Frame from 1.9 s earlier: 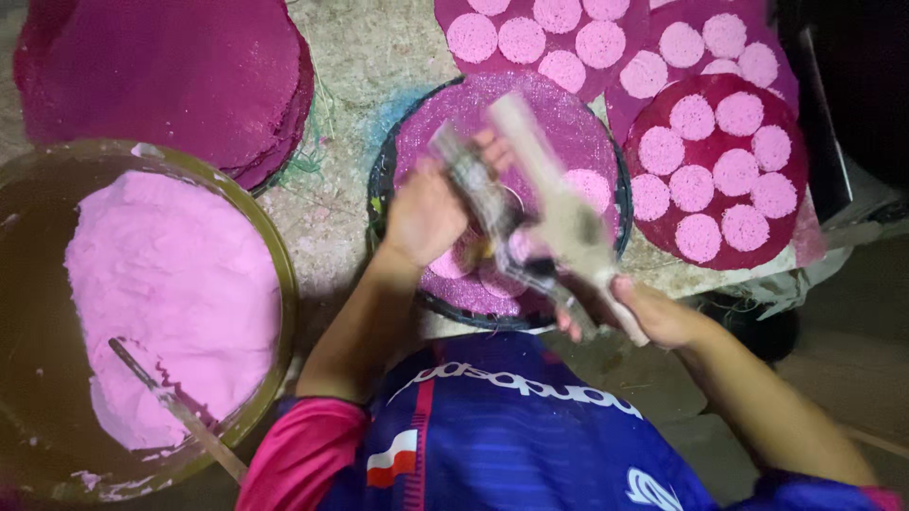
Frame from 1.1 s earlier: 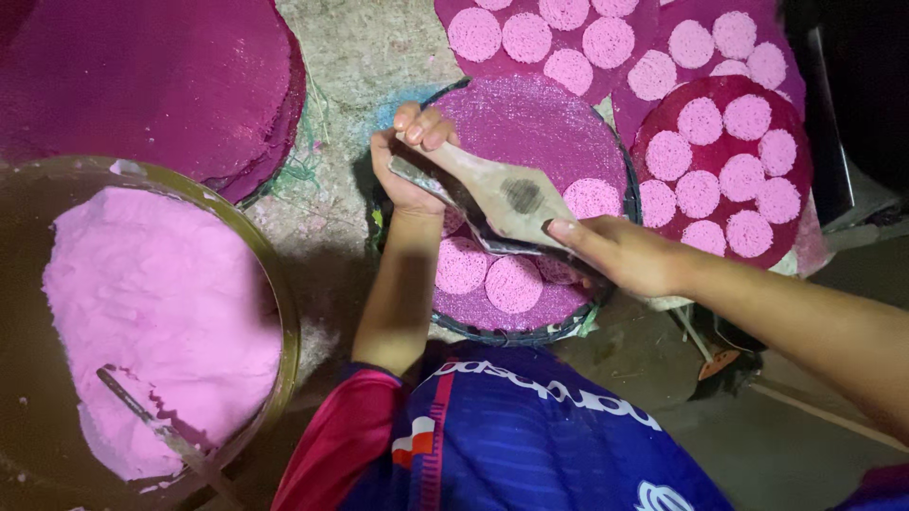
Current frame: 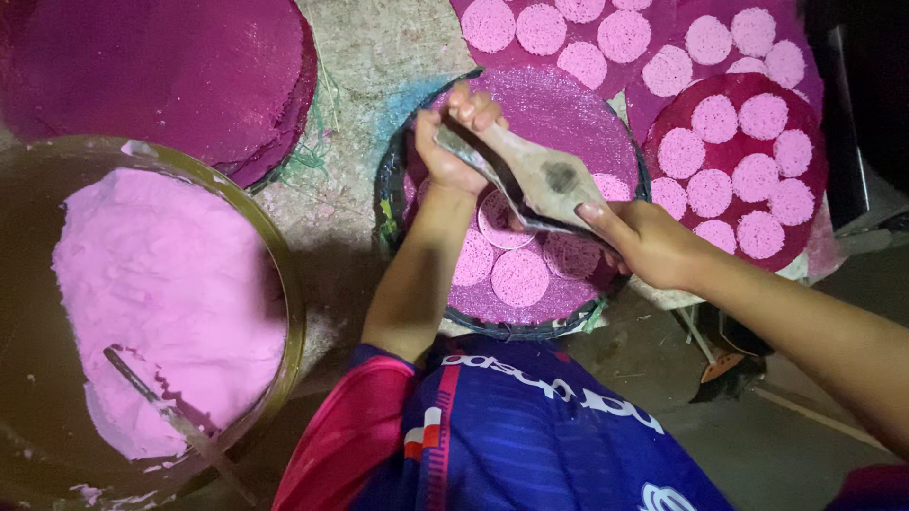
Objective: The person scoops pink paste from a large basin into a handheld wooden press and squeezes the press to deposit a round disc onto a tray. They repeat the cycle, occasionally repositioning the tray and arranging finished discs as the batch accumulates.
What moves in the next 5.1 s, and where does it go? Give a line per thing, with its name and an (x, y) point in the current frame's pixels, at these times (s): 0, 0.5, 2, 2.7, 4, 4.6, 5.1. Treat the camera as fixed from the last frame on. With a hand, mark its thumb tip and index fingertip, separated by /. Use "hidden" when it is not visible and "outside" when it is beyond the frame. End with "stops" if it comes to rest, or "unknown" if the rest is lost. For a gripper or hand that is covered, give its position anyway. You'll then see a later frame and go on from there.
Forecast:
wooden press with brass barrel: (547, 185) (533, 179) (749, 258) (566, 144) (578, 139) (588, 128) (685, 162)
white ring mold: (507, 220) (507, 220) (550, 178) stops
left hand: (435, 107)/(450, 109) (415, 82)/(441, 84) (555, 160)/(538, 124) (429, 46)/(469, 73) (454, 38)/(491, 64) (518, 107)/(530, 116) (510, 203)/(528, 179)
right hand: (582, 208)/(600, 253) (570, 206)/(563, 219) (756, 340)/(694, 302) (606, 161)/(623, 213) (615, 156)/(624, 175) (636, 154)/(631, 182) (705, 215)/(650, 225)

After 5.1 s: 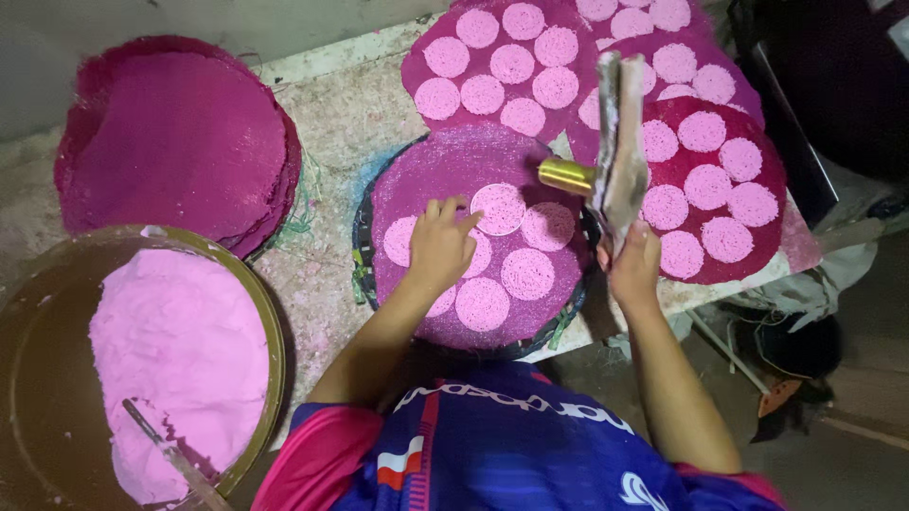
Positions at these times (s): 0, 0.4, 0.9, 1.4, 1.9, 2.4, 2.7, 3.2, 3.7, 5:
wooden press with brass barrel: (618, 177) (686, 212) (699, 233) (707, 249) (696, 243) (688, 242) (689, 244) (687, 244) (678, 237) (679, 239)
left hand: (468, 236)/(482, 213) (506, 238)/(488, 169) (508, 204)/(487, 174) (521, 185)/(518, 187) (512, 225)/(502, 168) (504, 240)/(501, 179) (506, 238)/(498, 179) (511, 219)/(516, 192) (505, 197)/(510, 191) (501, 237)/(488, 167)
right hand: (644, 221)/(605, 239) (698, 264)/(645, 267) (712, 289)/(656, 296) (719, 304)/(666, 305) (708, 297)/(657, 302) (702, 294)/(652, 307) (701, 298)/(652, 304) (697, 297)/(652, 300) (690, 289)/(645, 299) (690, 290)/(648, 294)

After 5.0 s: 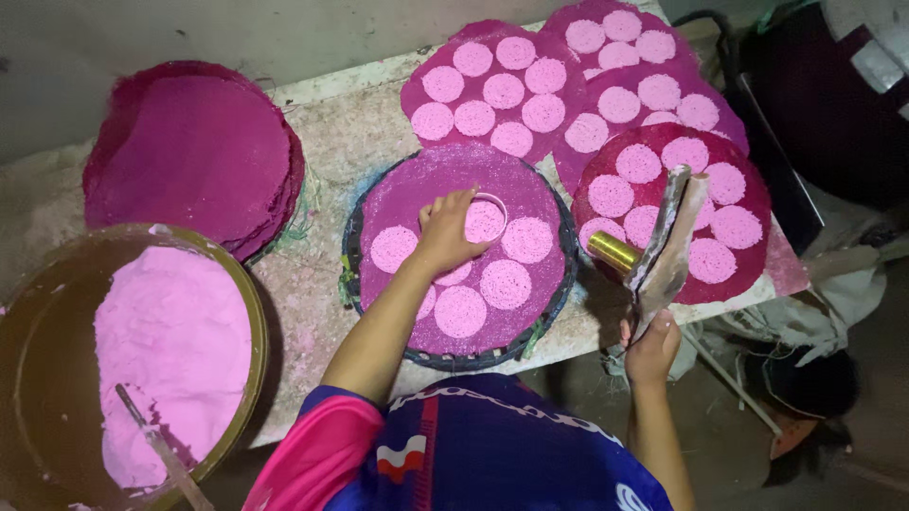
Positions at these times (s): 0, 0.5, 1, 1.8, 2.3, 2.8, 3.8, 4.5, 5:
wooden press with brass barrel: (662, 258) (651, 230) (555, 189) (445, 426) (242, 419) (184, 401) (148, 397) (6, 408) (10, 414)
white ring mold: (483, 217) (225, 237) (382, 190) (398, 179) stops
long narrow spatula: (162, 446) (162, 446) (162, 446) (162, 446) (162, 446) (162, 446) (162, 446) (134, 370) (172, 350)
left hand: (489, 252)/(477, 185) (273, 268)/(174, 218) (406, 214)/(353, 164) (450, 426)/(455, 402) (225, 477)/(256, 419) (186, 462)/(201, 444) (155, 445)/(154, 410) (31, 402)/outside (39, 398)/(20, 390)
right hand: (671, 309)/(633, 313) (659, 282)/(621, 283) (567, 248)/(528, 252) (515, 448)/(513, 361) (440, 468)/(460, 410) (177, 431)/(107, 440) (118, 433)/(21, 475) (189, 363)/(192, 343) (204, 357)/(208, 346)

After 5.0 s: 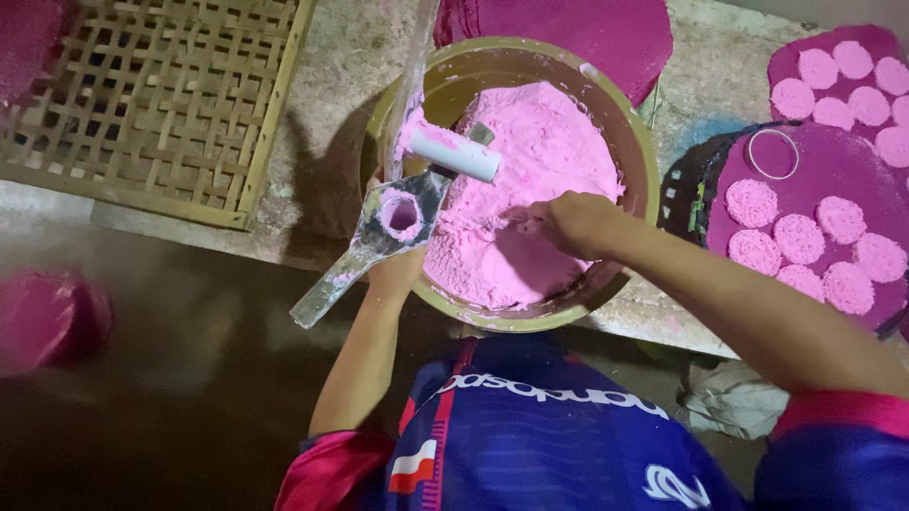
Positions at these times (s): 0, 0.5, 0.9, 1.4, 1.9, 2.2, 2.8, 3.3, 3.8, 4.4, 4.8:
wooden press with brass barrel: (402, 199) (404, 198) (404, 200) (401, 202) (430, 199) (494, 226) (489, 188) (489, 154) (490, 216) (491, 227) (495, 202)
long narrow spatula: (533, 213) (532, 224) (532, 224) (527, 238) (613, 300) (645, 232) (566, 178) (577, 223) (568, 246) (586, 265) (580, 241)
left hand: (434, 198)/(416, 181) (435, 199)/(421, 182) (433, 200)/(414, 180) (434, 200)/(422, 183) (452, 212)/(425, 165) (523, 257)/(512, 177) (514, 204)/(486, 152) (515, 171)/(454, 106) (517, 227)/(516, 178) (528, 243)/(529, 181) (516, 237)/(513, 151)
right hand: (537, 232)/(527, 223) (519, 176)/(540, 170) (545, 174)/(573, 125) (552, 258)/(550, 256) (647, 319)/(608, 289) (668, 238)/(639, 226) (585, 241)/(576, 183) (577, 249)/(574, 210) (572, 267)/(558, 247) (549, 266)/(554, 250) (578, 245)/(581, 231)

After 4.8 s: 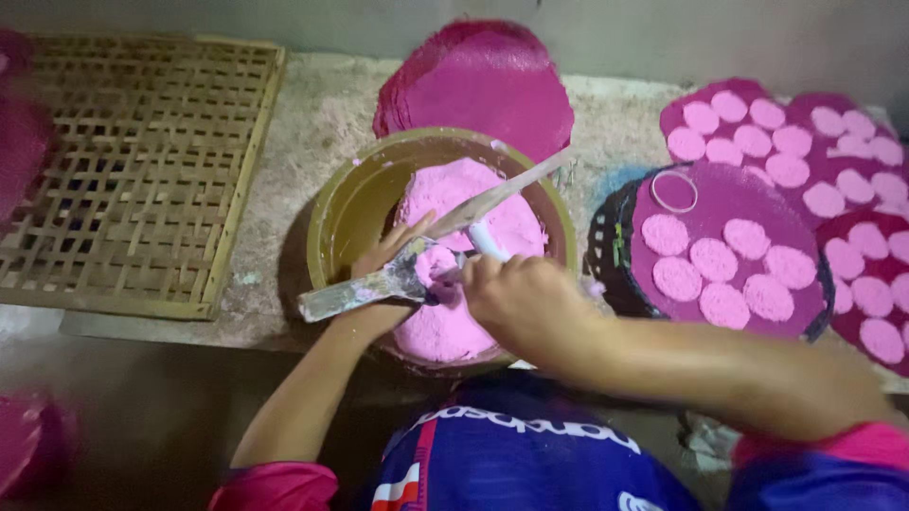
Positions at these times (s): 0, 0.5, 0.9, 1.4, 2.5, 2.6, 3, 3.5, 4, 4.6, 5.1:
wooden press with brass barrel: (426, 258) (389, 229) (374, 215) (401, 239) (752, 293) (797, 278) (882, 291) (859, 287) (857, 303) (862, 342) (904, 376)
long narrow spatula: (476, 277) (427, 237) (439, 237) hidden (447, 327) stops
round black basket tray with magenta mesh liner: (720, 258) (720, 258) (720, 258) (720, 258) (720, 258) (720, 258) (685, 267) (685, 267) (694, 256) (673, 244) (712, 249)
left hand: (448, 287)/(434, 215) (410, 239)/(375, 197) (403, 233)/(377, 189) (401, 282)/(413, 270) (711, 295)/(730, 272) (717, 236)/(712, 201) (610, 208)/(616, 198) (609, 302)/(579, 271) (631, 305)/(585, 245) (604, 317)/(595, 292) (627, 318)/(622, 303)
right hand: (488, 283)/(491, 272) (459, 276)/(440, 232) (462, 267)/(449, 234) (476, 268)/(454, 207) (807, 371)/(746, 334) (812, 370)/(768, 332) (843, 367)/(819, 327) (828, 352)/(812, 304) (820, 367)/(801, 328) (783, 363)/(778, 352) (802, 371)/(815, 360)

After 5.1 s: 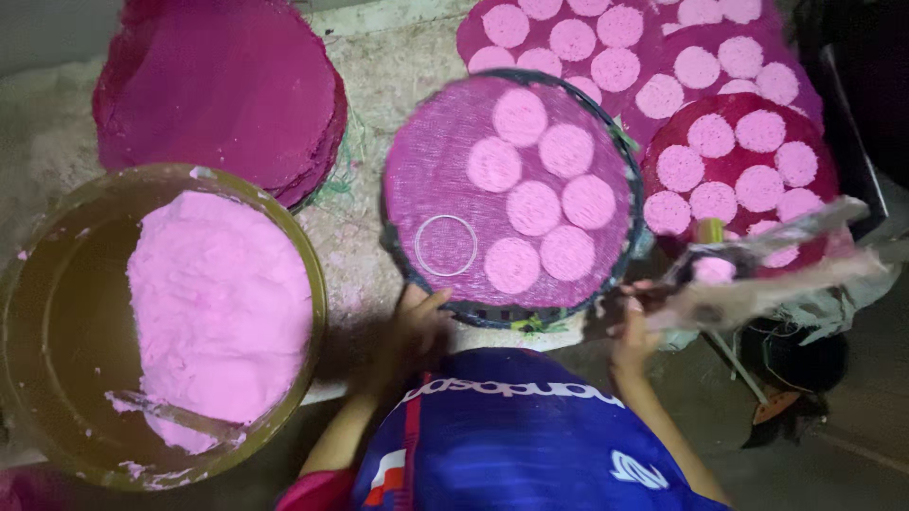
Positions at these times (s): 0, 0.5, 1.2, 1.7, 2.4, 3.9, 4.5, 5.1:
wooden press with brass barrel: (724, 284) (751, 293) (506, 297) (485, 236) (479, 222) (598, 202) (659, 222) (479, 176)
white ring mold: (446, 244) (454, 253) (464, 261) (464, 261) (464, 261) (465, 259) (460, 203) (459, 207)
round black basket tray with magenta mesh liner: (513, 196) (523, 215) stops
left hand: (444, 294)/(446, 273) (469, 289)/(433, 216) (365, 211)/(437, 163) (356, 185)/(372, 173) (367, 156)/(379, 158) (471, 289)/(458, 214) (473, 215)/(439, 152) (341, 128)/(373, 135)
right hand: (633, 299)/(647, 281) (654, 315)/(697, 285) (576, 319)/(534, 345) (538, 240)/(556, 292) (517, 241)/(533, 263) (641, 279)/(588, 244) (691, 297)/(630, 260) (519, 181)/(552, 222)

